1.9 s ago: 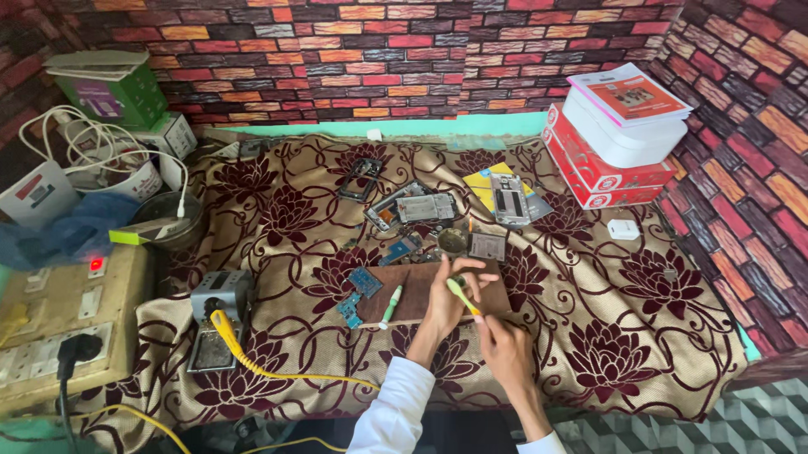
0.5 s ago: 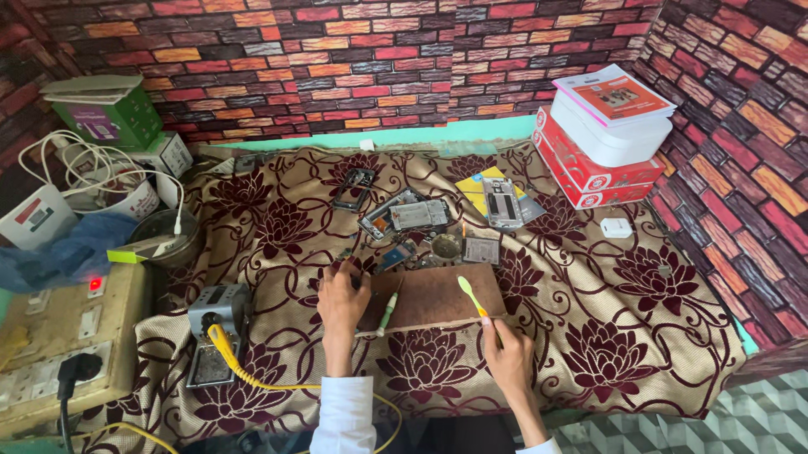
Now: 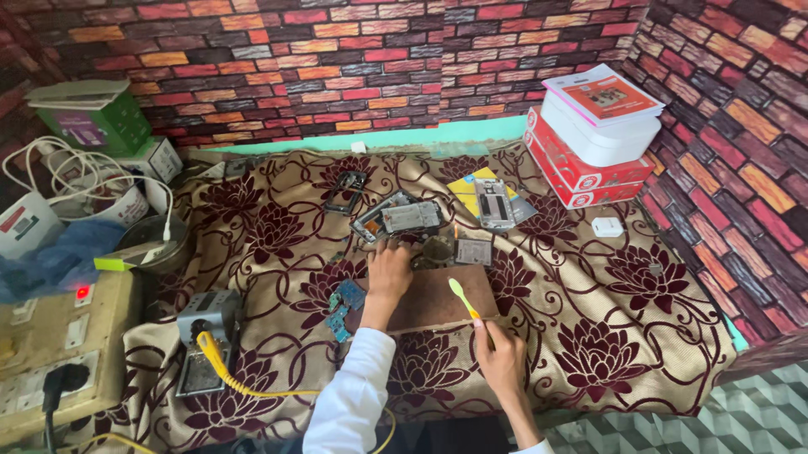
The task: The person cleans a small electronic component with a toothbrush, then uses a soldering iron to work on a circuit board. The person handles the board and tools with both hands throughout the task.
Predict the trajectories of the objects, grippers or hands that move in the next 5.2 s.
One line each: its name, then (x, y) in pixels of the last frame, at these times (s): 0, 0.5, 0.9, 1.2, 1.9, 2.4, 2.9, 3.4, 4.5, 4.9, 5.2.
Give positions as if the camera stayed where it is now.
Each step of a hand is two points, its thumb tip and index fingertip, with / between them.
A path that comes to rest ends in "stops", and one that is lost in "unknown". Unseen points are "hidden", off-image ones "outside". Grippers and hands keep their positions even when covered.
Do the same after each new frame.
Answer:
yellow-green toothbrush: (471, 310) (488, 308) (486, 309) (484, 305) (482, 304) (499, 300) (497, 299) (494, 289) (488, 303) (484, 307) (485, 309)
left hand: (404, 260)/(405, 251) (393, 257)/(398, 252) (385, 252)/(388, 238) (360, 254)/(360, 238) (420, 245)/(414, 238) (422, 246)/(418, 238) (432, 236)/(438, 225) (408, 257)/(414, 249) (389, 269)/(380, 250) (386, 265)/(379, 243) (379, 248)/(380, 243)

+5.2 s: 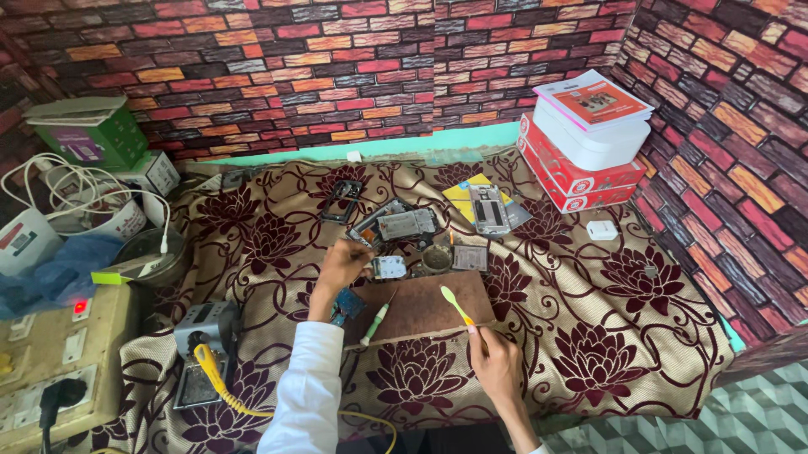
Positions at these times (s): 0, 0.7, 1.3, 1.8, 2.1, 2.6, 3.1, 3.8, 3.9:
yellow-green toothbrush: (466, 318) (472, 311) (459, 309) (463, 300) (474, 292) (486, 288) (483, 301) stops
blue circuit board with metal shield: (388, 267) (426, 300) (427, 303) (425, 307) (421, 308) (417, 310) (414, 316) stops
green and white screwdriver: (377, 319) (377, 319) (377, 319) (377, 319) (377, 319) (377, 319) (377, 319) (404, 332) (450, 304)
left hand: (372, 255)/(374, 251) (418, 338)/(427, 317) (427, 352)/(433, 322) (429, 357)/(434, 326) (427, 361)/(431, 327) (431, 359)/(436, 340) (400, 342)/(396, 337) (403, 342)/(397, 327) (406, 337)/(400, 327)
right hand: (475, 330)/(475, 336) (480, 326)/(476, 334) (478, 323)/(479, 317) (489, 322)/(482, 304) (497, 308)/(489, 284) (513, 306)/(506, 285) (477, 311)/(472, 300) (427, 332)/(412, 314) (445, 306)/(444, 301)

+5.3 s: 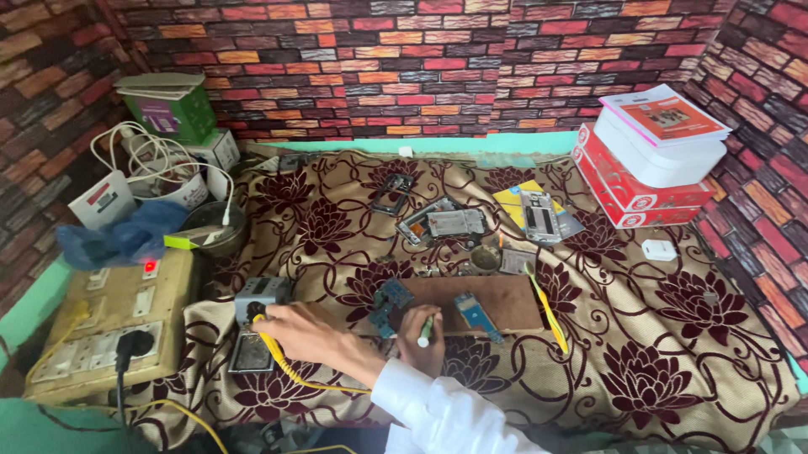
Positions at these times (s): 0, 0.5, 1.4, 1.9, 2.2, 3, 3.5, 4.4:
yellow soldering iron: (264, 329) (263, 333) (591, 308) (557, 335) (541, 334) (542, 361) (541, 359) (535, 338)
green and white screwdriver: (427, 330) (429, 334) (484, 370) (506, 373) (465, 365) (460, 353) (460, 352) (454, 358)
left hand: (436, 316)/(434, 312) (440, 317)/(440, 310) (481, 345)/(480, 337) (492, 346)/(490, 338) (456, 338)/(453, 334) (462, 328)/(455, 314) (460, 330)/(456, 314) (456, 337)/(456, 319)
right hand: (284, 331)/(249, 324) (260, 347)/(254, 332) (593, 311)/(592, 291) (556, 328)/(555, 341) (538, 328)/(543, 342) (542, 360)/(546, 367) (541, 358)/(545, 367) (525, 336)/(536, 339)

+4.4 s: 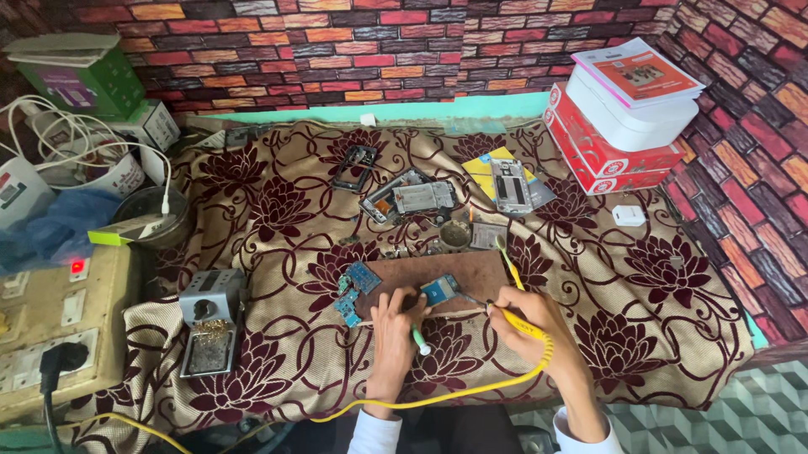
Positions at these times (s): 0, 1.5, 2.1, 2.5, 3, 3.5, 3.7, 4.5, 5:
yellow soldering iron: (502, 314) (518, 321) (516, 329) (512, 318) (511, 310) (509, 306) (510, 305) stops
right hand: (492, 312)/(504, 315) (519, 320)/(518, 328) (515, 330)/(517, 340) (510, 320)/(513, 327) (510, 307)/(515, 319) (504, 303)/(516, 315) (507, 303)/(518, 315) (521, 302)/(522, 315) (518, 302)/(516, 314)

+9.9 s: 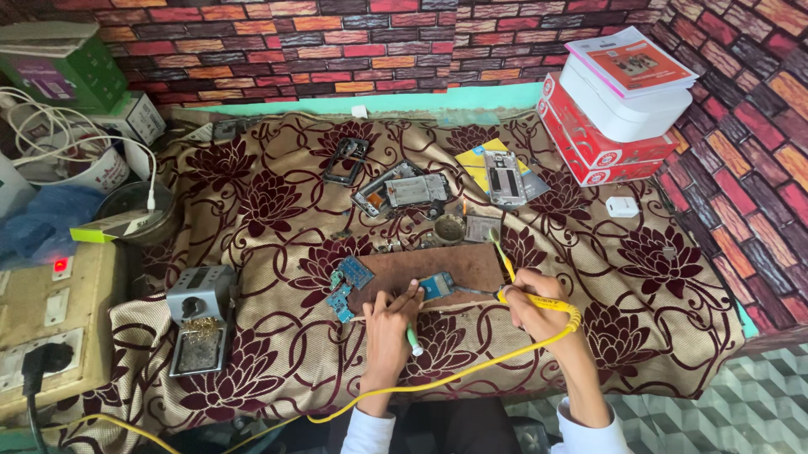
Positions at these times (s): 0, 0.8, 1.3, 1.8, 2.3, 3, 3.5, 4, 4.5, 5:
yellow soldering iron: (510, 296) (509, 297) (509, 297) (507, 299) (505, 299) (506, 299) (515, 305) (504, 322) (500, 308) (504, 307)
green and white screwdriver: (413, 340) (413, 340) (413, 340) (412, 341) (412, 341) (412, 341) (413, 343) (427, 352) stops
right hand: (509, 292)/(516, 306) (509, 294)/(516, 306) (508, 294)/(515, 306) (503, 297)/(515, 309) (503, 296)/(511, 308) (503, 295)/(511, 308) (516, 300)/(517, 312) (507, 319)/(509, 332) (497, 305)/(507, 318) (502, 303)/(508, 315)

